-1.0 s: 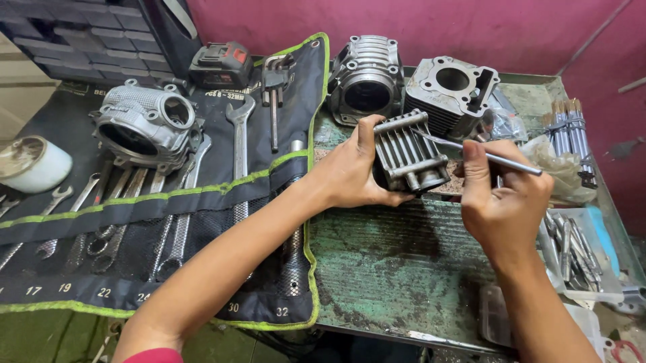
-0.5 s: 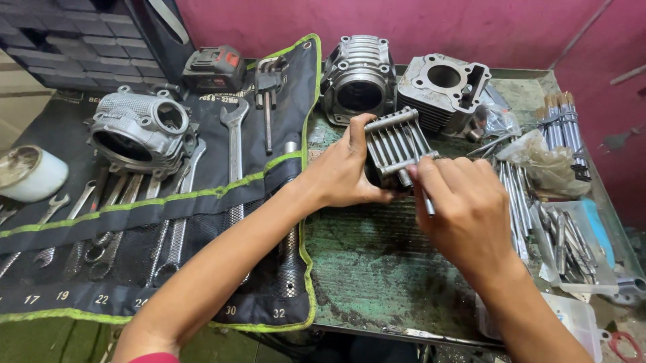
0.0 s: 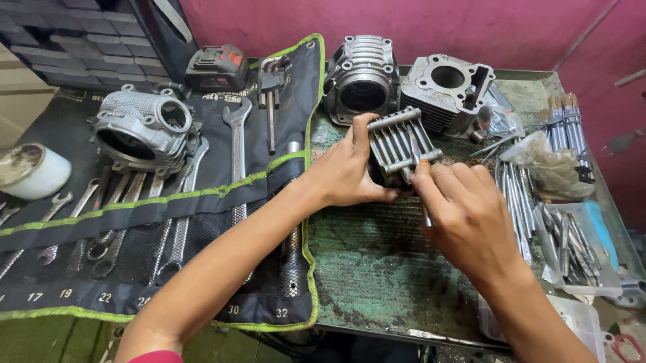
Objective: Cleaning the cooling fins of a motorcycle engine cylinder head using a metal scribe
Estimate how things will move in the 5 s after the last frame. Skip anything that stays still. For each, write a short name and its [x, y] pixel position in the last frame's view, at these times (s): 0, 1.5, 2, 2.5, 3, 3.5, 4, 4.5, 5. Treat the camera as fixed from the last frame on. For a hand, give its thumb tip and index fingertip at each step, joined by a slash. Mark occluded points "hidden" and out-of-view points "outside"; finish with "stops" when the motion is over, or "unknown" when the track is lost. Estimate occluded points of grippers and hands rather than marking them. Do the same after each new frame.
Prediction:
finned metal engine cylinder: [402, 148] [402, 151] [401, 152] [400, 151] [401, 152] [402, 153] [402, 164] [414, 167] [425, 172]
metal scribe: [418, 173] [487, 154] [454, 170] [449, 169] [478, 153] [474, 151] [510, 157] [549, 157] [485, 148]
left hand: [398, 197]/[376, 122] [394, 196]/[380, 122] [395, 197]/[381, 123] [394, 197]/[382, 120] [394, 197]/[383, 119] [398, 199]/[386, 121] [385, 212]/[392, 128] [415, 220]/[386, 141] [429, 225]/[386, 137]
right hand: [419, 184]/[420, 169] [477, 149]/[481, 150] [442, 160]/[440, 168] [435, 169]/[438, 166] [472, 132]/[468, 164] [495, 128]/[465, 163] [496, 145]/[504, 143] [543, 144]/[539, 143] [478, 140]/[470, 139]

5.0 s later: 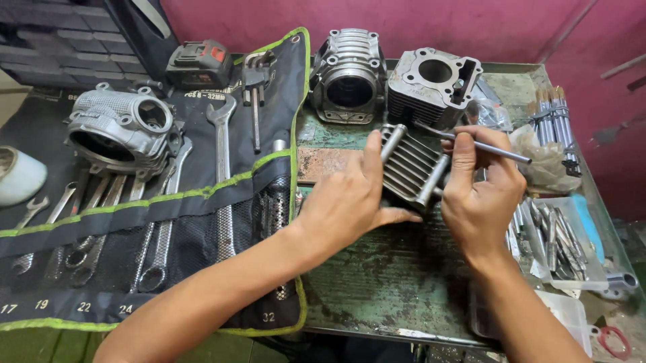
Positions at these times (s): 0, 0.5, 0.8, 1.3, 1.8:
finned metal engine cylinder: [412, 168] [419, 169] [424, 178] [421, 197] [407, 180]
metal scribe: [472, 143] [507, 126] [497, 116] [481, 118] [523, 119]
left hand: [417, 222]/[372, 133] [417, 223]/[387, 134] [415, 238]/[379, 165] [411, 253]/[408, 129] [410, 231]/[402, 129]
right hand: [465, 136]/[457, 134] [502, 113]/[496, 119] [492, 104]/[485, 114] [472, 110]/[471, 114] [519, 109]/[519, 106]

